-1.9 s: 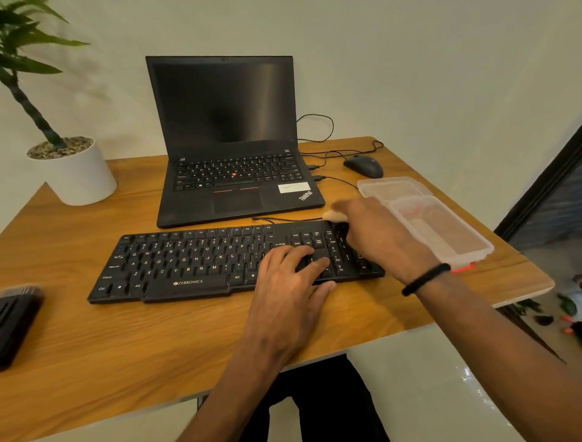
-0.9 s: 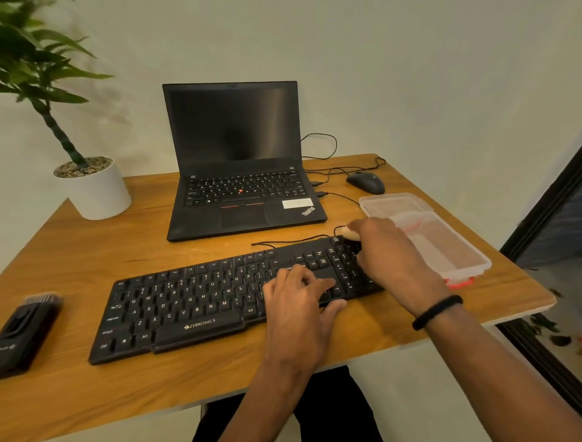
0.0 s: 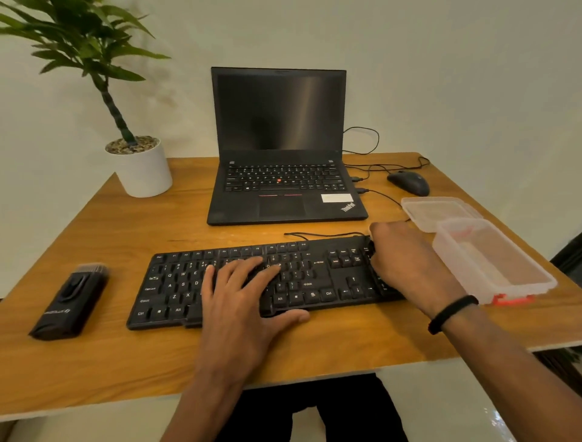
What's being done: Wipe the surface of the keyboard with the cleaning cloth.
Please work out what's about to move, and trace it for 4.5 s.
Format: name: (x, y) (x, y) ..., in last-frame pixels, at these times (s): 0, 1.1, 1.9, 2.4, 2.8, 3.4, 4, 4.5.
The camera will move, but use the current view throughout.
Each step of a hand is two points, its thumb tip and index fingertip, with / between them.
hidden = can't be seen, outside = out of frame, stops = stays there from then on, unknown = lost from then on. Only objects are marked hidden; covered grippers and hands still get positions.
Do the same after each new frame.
beige cleaning cloth: (373, 232) (317, 252) (334, 293) (353, 270) (376, 289) (357, 285) (299, 278) (312, 268)
left hand: (307, 314)/(276, 266) (307, 312)/(276, 267) (309, 313)/(276, 269) (310, 312)/(277, 266) (309, 312)/(277, 265) (290, 315)/(251, 268) (205, 329)/(132, 265) (206, 329)/(135, 266)
right hand: (374, 250)/(373, 237) (330, 269)/(312, 244) (350, 310)/(320, 281) (357, 292)/(347, 263) (388, 277)/(383, 286) (367, 282)/(353, 258) (286, 315)/(293, 259) (319, 286)/(309, 238)

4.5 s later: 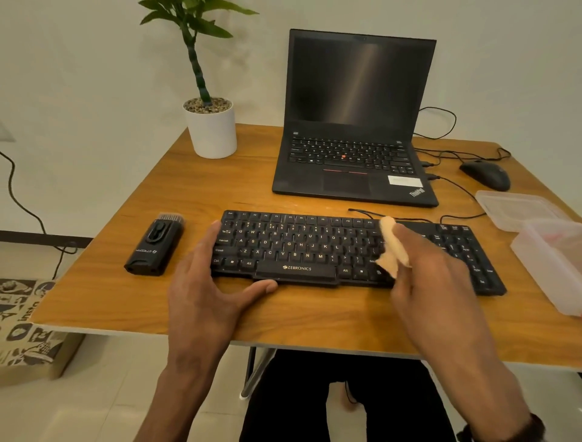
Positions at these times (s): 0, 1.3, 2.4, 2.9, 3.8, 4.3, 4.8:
beige cleaning cloth: (392, 247) (247, 234) (312, 228) (353, 228) (272, 223) (230, 221) (239, 261)
left hand: (280, 289)/(219, 220) (237, 279)/(183, 213) (273, 283)/(208, 200) (274, 284)/(204, 196) (268, 279)/(194, 195) (271, 282)/(176, 197) (273, 288)/(180, 195)
right hand: (398, 267)/(393, 216) (233, 273)/(218, 236) (270, 263)/(287, 217) (355, 249)/(351, 234) (218, 210)/(218, 200) (245, 229)/(222, 214) (246, 270)/(221, 260)

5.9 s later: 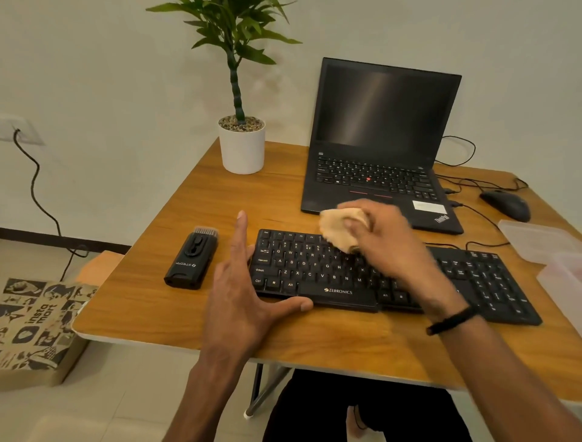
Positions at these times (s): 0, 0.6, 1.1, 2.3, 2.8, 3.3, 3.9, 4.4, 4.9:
beige cleaning cloth: (342, 227) (336, 231) (336, 231) (318, 244) (309, 247) (297, 244) (275, 234) (279, 236) (278, 228)
right hand: (350, 218)/(337, 204) (334, 234)/(316, 224) (337, 235)/(323, 227) (331, 248)/(310, 234) (323, 250)/(300, 231) (311, 248)/(289, 230) (290, 241)/(269, 221) (286, 233)/(268, 234) (289, 225)/(269, 226)

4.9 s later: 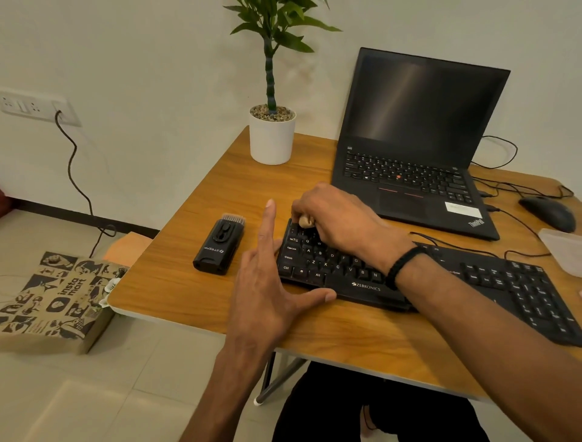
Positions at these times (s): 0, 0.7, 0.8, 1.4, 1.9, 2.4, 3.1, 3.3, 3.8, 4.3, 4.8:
beige cleaning cloth: (306, 221) (297, 221) (313, 220) (453, 247) (361, 225) (361, 296) (386, 333) (427, 327) (526, 379) (545, 367) (567, 396)
black wired keyboard: (423, 278) (422, 278) (422, 277) (418, 274) (431, 278) (430, 279) (442, 287) stops
left hand: (339, 298)/(267, 201) (339, 298)/(267, 202) (338, 296)/(266, 201) (339, 295)/(268, 199) (341, 297)/(273, 200) (341, 298)/(274, 202) (344, 297)/(276, 200) (388, 325)/(322, 226) (529, 423)/(524, 354) (533, 363)/(565, 354) (502, 341)/(543, 382)
right hand: (317, 218)/(297, 217) (314, 225)/(291, 224) (337, 224)/(309, 222) (471, 264)/(443, 248) (346, 259)/(352, 224) (373, 304)/(346, 282) (397, 333)/(383, 304) (450, 320)/(431, 300) outside/(510, 340) (564, 397)/(516, 357) outside/(565, 386)

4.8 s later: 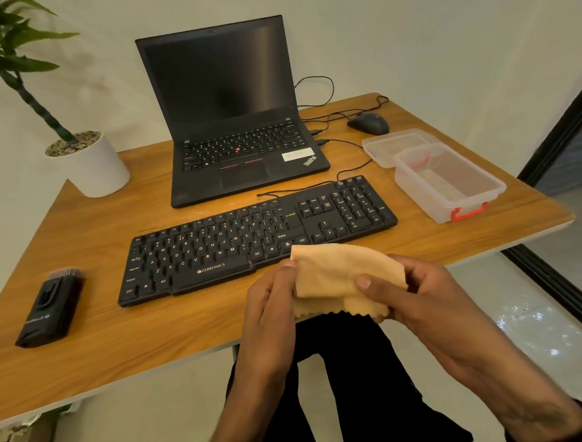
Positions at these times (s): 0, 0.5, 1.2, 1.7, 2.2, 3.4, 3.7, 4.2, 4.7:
beige cleaning cloth: (346, 280) (350, 279) (336, 281) (325, 280) (331, 290) (401, 247) (462, 185) (470, 149) (457, 171)
left hand: (296, 262)/(324, 279) (340, 285)/(335, 266) (333, 303)/(314, 242) (328, 297)/(313, 244) (304, 265)/(324, 274) (368, 223)/(380, 201) (422, 164)/(404, 140) (444, 132)/(438, 124) (432, 162)/(429, 158)
right hand: (363, 284)/(352, 271) (362, 295)/(358, 253) (352, 263)/(347, 257) (341, 315)/(338, 303) (356, 320)/(344, 286) (417, 274)/(411, 219) (468, 226)/(485, 179) (469, 163)/(472, 175) (450, 175)/(455, 206)

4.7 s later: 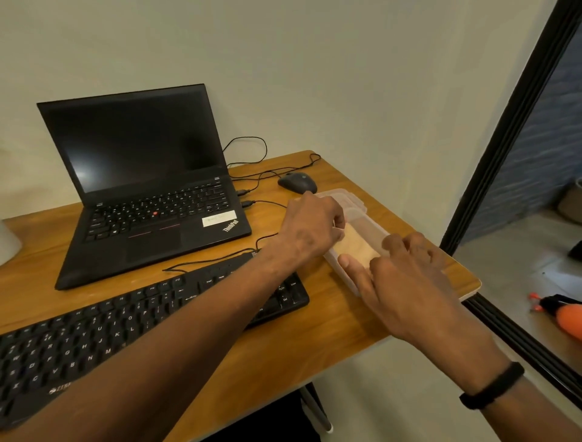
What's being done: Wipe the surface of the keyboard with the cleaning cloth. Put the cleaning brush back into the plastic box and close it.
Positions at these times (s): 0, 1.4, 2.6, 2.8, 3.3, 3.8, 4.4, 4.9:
black retractable cleaning brush: hidden outside (127, 277) (140, 283) (153, 283) (149, 288) (141, 290) (194, 264)
left hand: (346, 229)/(343, 224) outside (182, 313)/(126, 256) (183, 321)/(132, 263) (191, 323)/(146, 266) (185, 321)/(145, 268) (182, 319)/(134, 265) (237, 294)/(189, 232)
right hand: (347, 255)/(368, 278) outside (143, 252)/(142, 242) (159, 266)/(152, 251) (170, 263)/(158, 263) (162, 271)/(152, 262) (157, 281)/(151, 260) (223, 254)/(231, 204)

